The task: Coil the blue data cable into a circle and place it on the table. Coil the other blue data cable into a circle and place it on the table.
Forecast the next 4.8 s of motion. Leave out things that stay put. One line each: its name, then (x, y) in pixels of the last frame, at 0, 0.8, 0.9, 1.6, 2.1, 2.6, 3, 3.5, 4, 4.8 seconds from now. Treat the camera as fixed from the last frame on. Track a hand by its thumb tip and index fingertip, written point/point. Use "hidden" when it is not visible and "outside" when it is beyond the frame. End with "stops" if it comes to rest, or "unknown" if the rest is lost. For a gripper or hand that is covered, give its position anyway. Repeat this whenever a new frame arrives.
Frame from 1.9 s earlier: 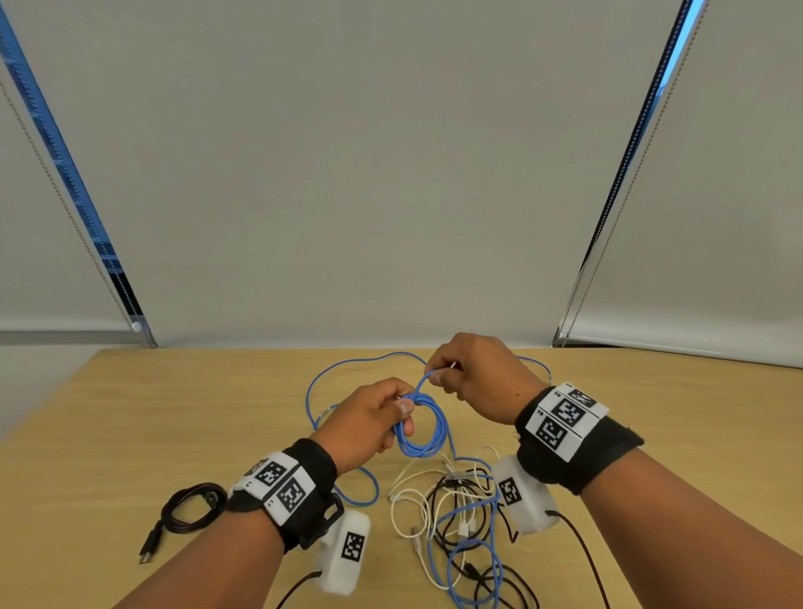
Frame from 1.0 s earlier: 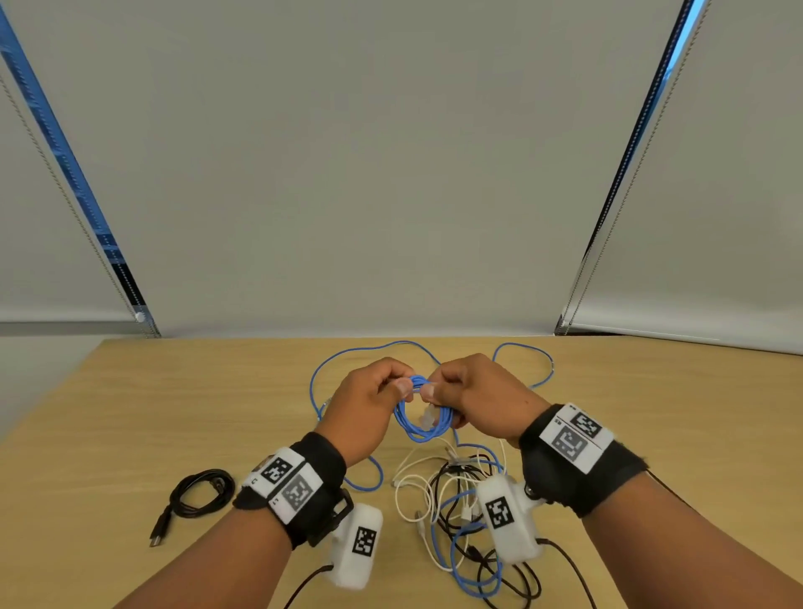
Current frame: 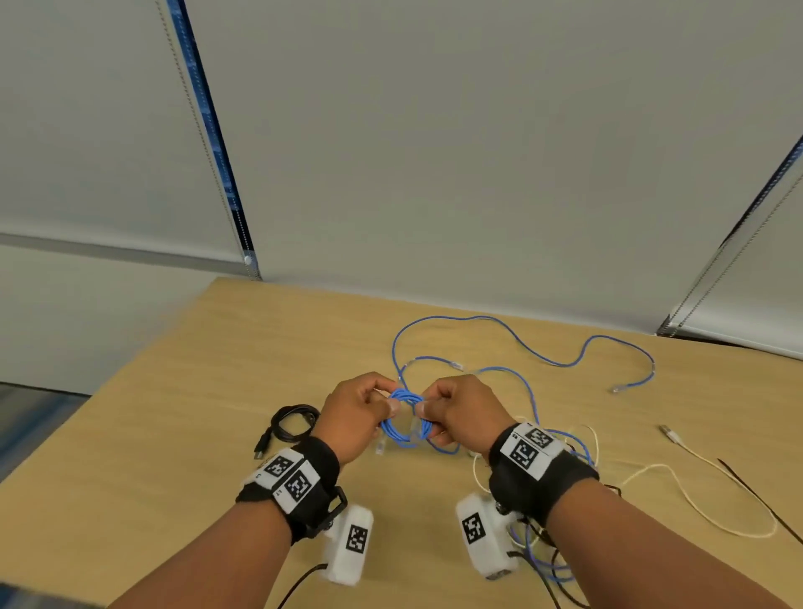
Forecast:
blue data cable: (404, 418) (315, 436) stops
blue data cable: (489, 319) (481, 322) (484, 325) (513, 352) (540, 338) (541, 295) (563, 294) (502, 344) (569, 297) (510, 359)
left hand: (394, 402)/(400, 394) (371, 403)/(376, 388) (402, 410)/(408, 396) (429, 343)/(434, 351) (483, 327)/(484, 331) (413, 258)/(422, 257) (405, 303)/(403, 319) (368, 232)/(390, 240) (492, 328)/(515, 342) (489, 287)/(490, 305)
right hand: (420, 407)/(424, 416) (436, 451)/(431, 453) (448, 436)/(438, 444) (613, 338)/(609, 317) (635, 319)/(603, 308) (654, 315)/(646, 319) (642, 296)/(636, 304) (551, 381)/(539, 385) (628, 279)/(616, 280) (519, 398)/(515, 411)

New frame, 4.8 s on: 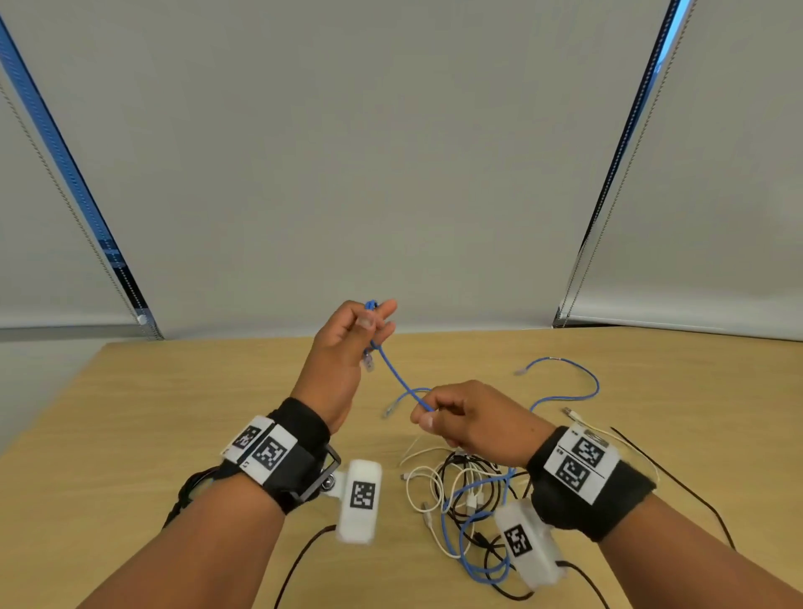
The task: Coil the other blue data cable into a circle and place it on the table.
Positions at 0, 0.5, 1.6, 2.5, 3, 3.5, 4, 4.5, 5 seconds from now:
blue data cable: (401, 379) (437, 351) (397, 348) (442, 363) (460, 355) (387, 278) (413, 333) (408, 332) (396, 337)
left hand: (375, 314)/(377, 332) (416, 338)/(428, 371) (360, 317)/(377, 343) (423, 347)/(445, 376) (437, 329)/(449, 363) (350, 251)/(370, 280) (390, 319)/(391, 344) (387, 310)/(392, 341) (367, 309)/(383, 335)
right hand: (419, 414)/(418, 427) (445, 325)/(447, 342) (433, 380)/(430, 392) (467, 316)/(451, 338) (483, 320)/(484, 338) (444, 379)/(441, 381) (426, 324)/(413, 340) (424, 293)/(425, 319) (402, 316)/(402, 329)

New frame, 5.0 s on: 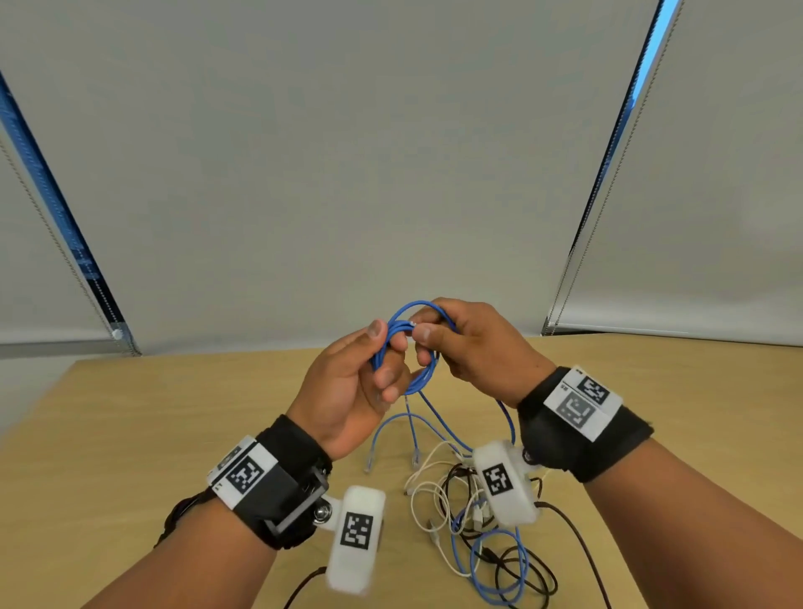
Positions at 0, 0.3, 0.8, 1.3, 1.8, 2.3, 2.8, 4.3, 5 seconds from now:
blue data cable: (410, 348) (406, 356) (331, 337) (445, 355) (421, 363) (394, 335) (396, 337) (380, 362) (426, 395)
left hand: (380, 319)/(399, 346) (377, 325)/(386, 354) (308, 282)/(322, 299) (421, 330)/(437, 363) (400, 336)/(405, 359) (369, 315)/(376, 332) (381, 335)/(396, 338) (360, 358)/(379, 367) (396, 378)/(413, 384)
right hand: (416, 325)/(416, 339) (424, 326)/(422, 344) (405, 418)/(387, 411) (460, 317)/(442, 334) (447, 326)/(437, 331) (435, 348)/(436, 355) (402, 340)/(394, 346) (420, 402)/(415, 396) (470, 377)/(459, 371)

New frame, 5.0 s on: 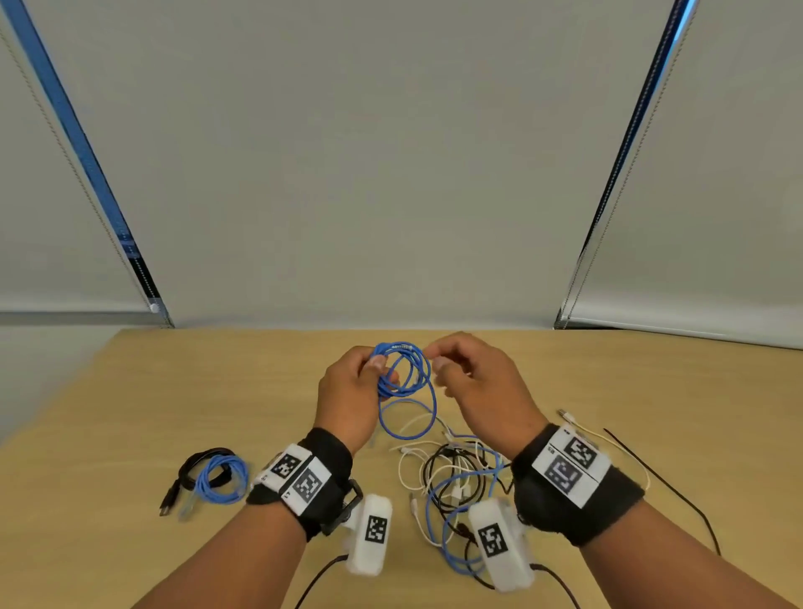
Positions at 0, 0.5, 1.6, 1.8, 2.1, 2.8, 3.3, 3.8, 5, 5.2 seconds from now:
blue data cable: (403, 374) (433, 394) (409, 364) (394, 351) (401, 345) (396, 357) (371, 357) (372, 347) (392, 358) (406, 378)
left hand: (376, 357)/(392, 363) (409, 370)/(419, 385) (384, 347)/(398, 357) (374, 342)/(390, 350) (387, 348)/(404, 349) (373, 344)/(379, 352) (345, 345)/(354, 363) (347, 344)/(357, 358) (372, 345)/(378, 363) (392, 363)/(406, 370)
right hand: (439, 358)/(428, 352) (436, 381)/(441, 383) (429, 374)/(420, 385) (423, 341)/(416, 353) (402, 355)/(401, 372) (421, 348)/(421, 373) (427, 390)/(427, 397) (415, 373)/(413, 381) (415, 336)/(416, 324) (404, 342)/(407, 341)

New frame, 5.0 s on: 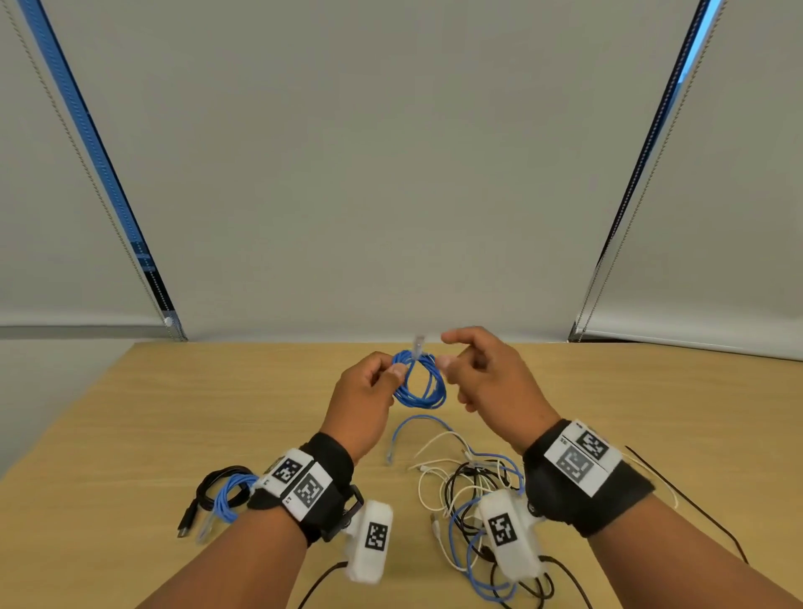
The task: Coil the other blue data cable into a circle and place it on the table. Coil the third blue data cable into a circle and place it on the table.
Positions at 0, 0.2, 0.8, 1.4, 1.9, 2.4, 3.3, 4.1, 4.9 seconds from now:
blue data cable: (419, 379) (435, 399) (383, 427) (270, 469) (274, 453) stops
blue data cable: (474, 534) (474, 534) (474, 534) (448, 455) (440, 540) (479, 454) (488, 454) (494, 425) (463, 364)
left hand: (396, 364)/(403, 383) (417, 382)/(431, 390) (369, 405)/(379, 418) (248, 444)/(253, 433) (369, 407)/(372, 416) (379, 377)/(392, 384) (442, 349)/(448, 369) (384, 344)/(351, 349) (389, 304)/(389, 275)
right hand: (442, 356)/(442, 344) (430, 362)/(432, 361) (394, 412)/(393, 421) (399, 451)/(391, 435) (386, 407)/(381, 404) (476, 363)/(468, 369) (448, 359)/(453, 378) (495, 355)/(484, 372) (480, 392)/(479, 407)

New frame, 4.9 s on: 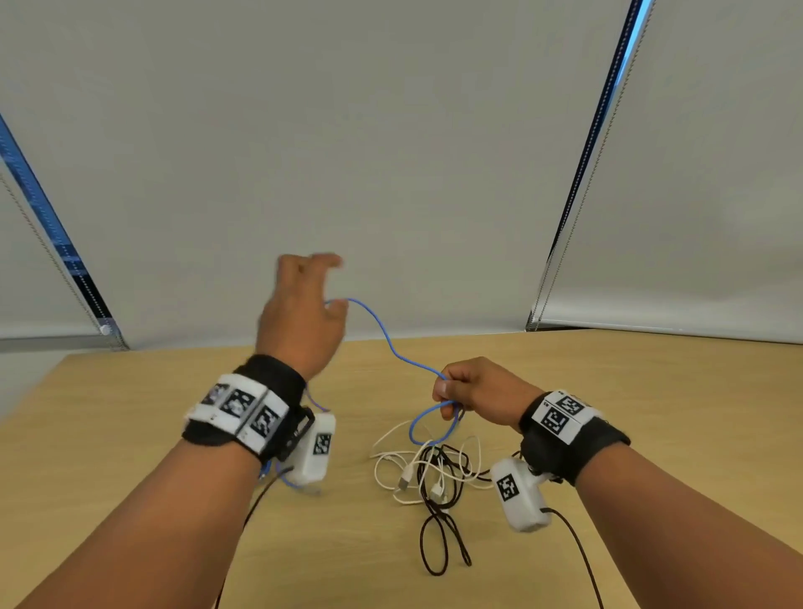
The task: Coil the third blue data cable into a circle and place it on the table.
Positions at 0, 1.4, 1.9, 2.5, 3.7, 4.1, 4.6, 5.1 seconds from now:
blue data cable: (408, 362) (452, 345) (445, 341) (419, 374) (391, 378) (415, 376) (379, 343) (396, 368)
left hand: (342, 302)/(342, 272) (404, 360)/(425, 374) (385, 342)/(394, 353) (395, 348)/(400, 355) (353, 309)/(366, 318) (402, 348)/(416, 381) (350, 311)/(362, 340) (382, 350)/(396, 369)
right hand: (439, 386)/(439, 401) (476, 309)/(475, 293) (472, 275)/(464, 308) (422, 330)/(422, 341) (399, 386)/(396, 404) (430, 337)/(428, 354) (425, 346)/(418, 360) (419, 355)/(412, 374)

